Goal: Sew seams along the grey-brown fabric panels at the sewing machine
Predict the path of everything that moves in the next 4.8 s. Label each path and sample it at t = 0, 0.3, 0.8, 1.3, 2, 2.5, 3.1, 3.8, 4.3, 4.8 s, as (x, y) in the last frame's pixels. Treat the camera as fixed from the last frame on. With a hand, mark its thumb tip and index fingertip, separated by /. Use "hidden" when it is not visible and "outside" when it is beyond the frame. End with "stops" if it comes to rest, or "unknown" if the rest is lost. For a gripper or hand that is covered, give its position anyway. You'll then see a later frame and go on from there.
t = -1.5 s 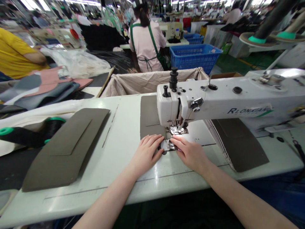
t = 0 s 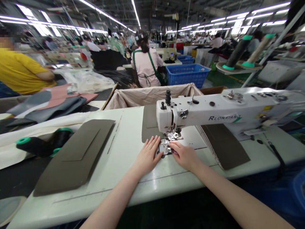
grey-brown fabric panel: (151, 123) (141, 145) (147, 177) (148, 182) (150, 180) (149, 180) (151, 181) (101, 165) (77, 156) (66, 157)
small thread snips: (173, 151) (174, 151) (206, 176) (208, 195) (203, 189) (203, 189) (203, 187) (177, 192) (105, 143) (91, 149)
left hand: (163, 152)/(162, 138) (145, 152)/(144, 144) (142, 190)/(150, 176) (192, 189)/(194, 181) (193, 185)/(193, 182) (194, 184)/(194, 185) (194, 195)/(195, 200) (95, 157)/(91, 151) unknown
right hand: (176, 152)/(169, 145) (176, 152)/(170, 146) (202, 178)/(199, 179) (206, 199)/(207, 199) (204, 194)/(206, 196) (204, 195)/(207, 199) (202, 190)/(205, 197) (171, 195)/(177, 201) (96, 147)/(98, 150) (89, 150)/(88, 159)

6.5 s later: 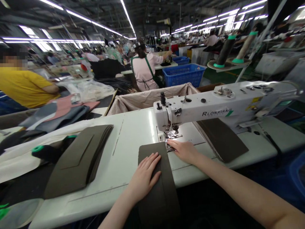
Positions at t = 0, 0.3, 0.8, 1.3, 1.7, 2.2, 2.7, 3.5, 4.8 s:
grey-brown fabric panel: (159, 186) (162, 178) (163, 173) (163, 172) (162, 170) (161, 167) (160, 160) (155, 137) (150, 123)
left hand: (159, 172)/(162, 157) (166, 161)/(166, 148) unknown

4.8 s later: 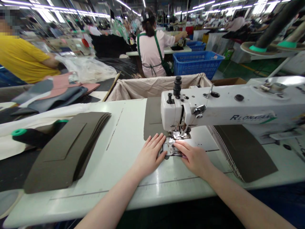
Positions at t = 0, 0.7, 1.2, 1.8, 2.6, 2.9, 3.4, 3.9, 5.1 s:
grey-brown fabric panel: (154, 119) (154, 118) (142, 152) (145, 189) (143, 190) (151, 191) (54, 151) (63, 149) (63, 149)
grey-brown fabric panel: (245, 151) (245, 151) (245, 151) (245, 151) (245, 151) (245, 151) (247, 149) (240, 151) (166, 185)
small thread snips: (180, 155) (180, 153) (182, 153) (221, 203) (211, 207) (203, 218) (255, 186) (243, 198) (179, 155)
left hand: (166, 152)/(167, 137) (166, 152)/(166, 136) (137, 155)/(138, 143) (162, 192)/(165, 177) (177, 201)/(178, 192) (144, 187)/(135, 173) (52, 132)/(49, 132) (134, 153)/(135, 139) (172, 165)/(174, 149)
right hand: (184, 155)/(174, 144) (183, 155)/(175, 145) (185, 156)/(177, 148) (218, 206)/(215, 208) (210, 212)/(210, 217) (197, 220)/(197, 222) (246, 187)/(248, 167) (249, 203)/(234, 188) (182, 156)/(175, 144)

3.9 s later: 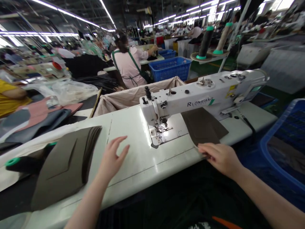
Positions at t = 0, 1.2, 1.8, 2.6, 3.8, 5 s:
grey-brown fabric panel: (202, 127) (159, 167) (157, 165) (157, 166) (151, 147) (142, 124)
small thread snips: (203, 152) (164, 142) stops
left hand: (127, 146)/(126, 137) (160, 150)/(159, 139) (159, 151)/(158, 137) (158, 150)/(158, 137) (157, 148)/(159, 140) (155, 145)/(156, 136)
right hand: (206, 154)/(198, 148) (166, 142)/(159, 135) stops

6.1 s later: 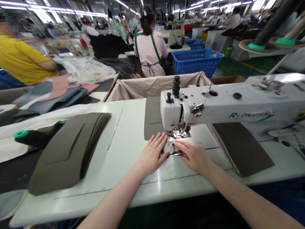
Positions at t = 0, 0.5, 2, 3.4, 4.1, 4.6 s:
grey-brown fabric panel: (154, 119) (156, 119) (158, 196) stops
small thread snips: (179, 153) (181, 153) (210, 199) (208, 196) stops
left hand: (169, 153)/(169, 137) (169, 154)/(168, 136) (197, 198)/(197, 197) (202, 208)/(199, 216) (200, 202)/(198, 210) (200, 203)/(197, 210)
right hand: (183, 154)/(174, 143) (183, 155)/(175, 144) (212, 208)/(215, 211) (212, 204)/(214, 207) (210, 202)/(210, 207) (211, 204)/(211, 207)

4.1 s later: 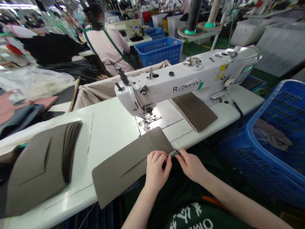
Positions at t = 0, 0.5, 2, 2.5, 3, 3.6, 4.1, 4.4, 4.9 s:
grey-brown fabric panel: (132, 165) (132, 164) (129, 163) (44, 158) (40, 161) (36, 165) stops
grey-brown fabric panel: (196, 111) (196, 111) (196, 111) (196, 111) (195, 110) (150, 162) (141, 161) (143, 161) (144, 157)
small thread snips: (176, 153) (176, 154) (183, 152) (199, 140) (197, 127) (154, 181) (150, 136) stops
left hand: (169, 159)/(168, 164) (169, 159)/(168, 164) (121, 163)/(110, 157) (29, 155)/(28, 150) unknown
right hand: (177, 156)/(179, 160) (178, 158)/(180, 160) (180, 156)/(182, 158) (191, 144)/(195, 141) (195, 126)/(194, 118) (149, 184)/(152, 180) (150, 137)/(143, 132) (155, 137)/(147, 132) (156, 136)/(146, 130)

